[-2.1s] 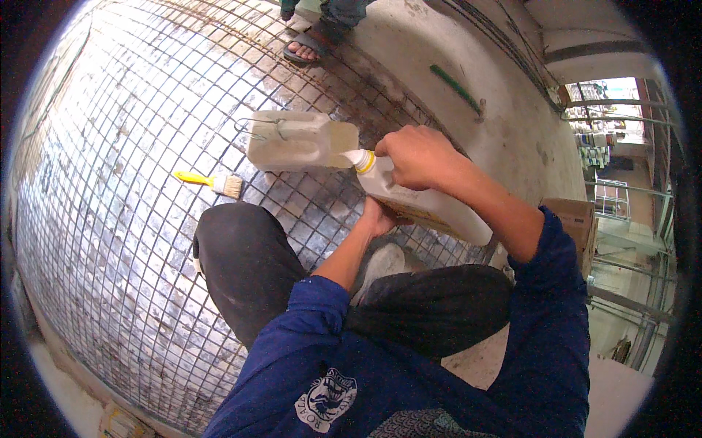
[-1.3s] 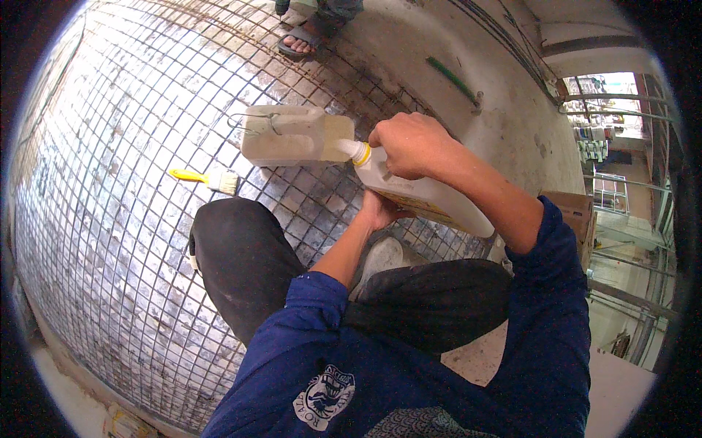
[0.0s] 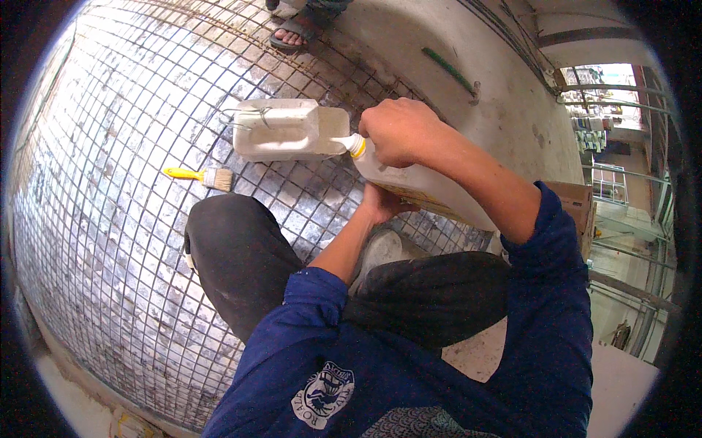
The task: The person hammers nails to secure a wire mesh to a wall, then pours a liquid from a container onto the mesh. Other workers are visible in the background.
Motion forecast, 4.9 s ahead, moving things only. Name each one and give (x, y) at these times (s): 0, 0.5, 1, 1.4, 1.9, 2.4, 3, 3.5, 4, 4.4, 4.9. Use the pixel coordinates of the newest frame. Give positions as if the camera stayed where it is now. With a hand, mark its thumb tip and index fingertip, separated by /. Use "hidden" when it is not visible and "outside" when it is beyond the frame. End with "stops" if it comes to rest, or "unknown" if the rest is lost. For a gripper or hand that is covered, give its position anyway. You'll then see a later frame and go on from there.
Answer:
white plastic jug with yellow label: (422, 185) (423, 184) (421, 181) (422, 181) (420, 178) (420, 176) (417, 174) stops
right hand: (389, 152)/(383, 138) (385, 152)/(380, 139) (384, 150)/(377, 137) (387, 147)/(377, 138) (382, 148)/(373, 133) (382, 143)/(372, 134) (378, 143)/(368, 132) (377, 138)/(370, 132) (379, 146)/(367, 132) (376, 138)/(368, 132) (382, 146)/(372, 132)

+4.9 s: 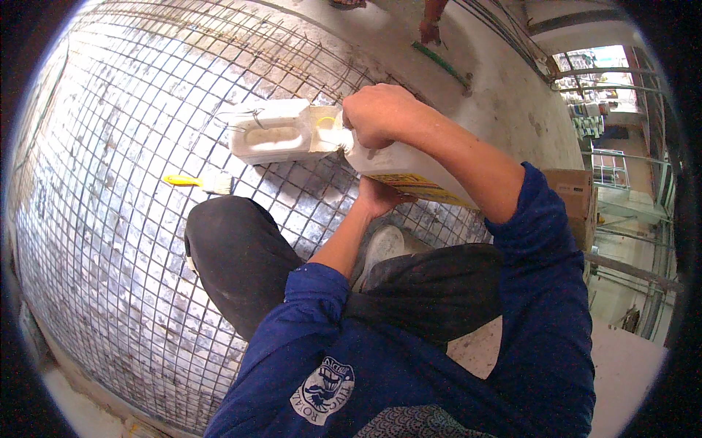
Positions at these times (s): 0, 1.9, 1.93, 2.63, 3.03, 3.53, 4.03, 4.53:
white plastic jug with yellow label: (409, 164) (413, 169) (414, 169) (442, 156) (424, 163) (409, 144) (426, 149) (431, 151)
left hand: (373, 156)/(407, 160) (298, 259)/(287, 251) (295, 256)/(285, 247) (421, 175)/(408, 169) (402, 149)/(397, 154) (407, 136)/(402, 134) (445, 170)/(432, 151) (439, 180)/(430, 158)
right hand: (375, 140)/(365, 126) (432, 186)/(441, 164) (431, 187)/(440, 164) (434, 181)/(449, 162) (443, 213)/(451, 203) (401, 322)/(402, 323) (467, 191)/(467, 185) (457, 199)/(457, 193)

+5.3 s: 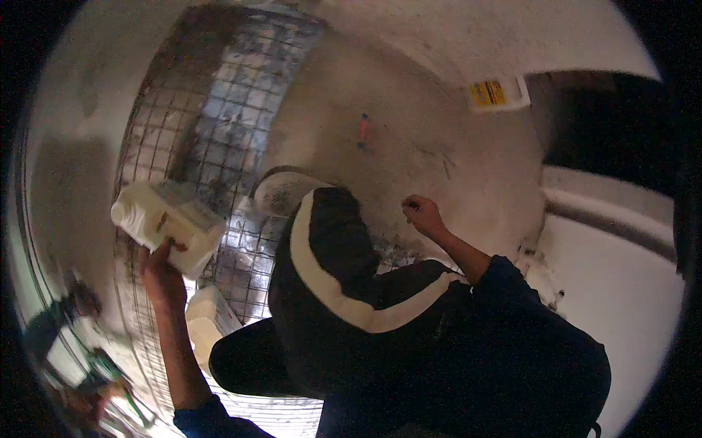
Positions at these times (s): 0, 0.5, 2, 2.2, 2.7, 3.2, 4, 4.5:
white plastic jug with yellow label: (170, 224) (172, 226) (176, 230) (175, 222) (178, 170) (277, 69) (365, 57) (364, 52)
yellow screw cap: hidden hidden (332, 334) (332, 334) (332, 334) (326, 325) (329, 348) (219, 241)
left hand: (171, 252)/(168, 236) (170, 247)/(162, 233) (403, 378)/(392, 387) (423, 389)/(412, 403) (406, 393)/(396, 401) (333, 319)/(319, 330) (332, 343)/(322, 349) (235, 249)/(211, 236)
right hand: (404, 208)/(404, 204) (415, 213)/(416, 209) (145, 231)/(151, 239) (139, 227)/(148, 230) (155, 161)/(151, 168) (294, 33)/(288, 30) (384, 37)/(380, 35) (382, 20)/(378, 12)

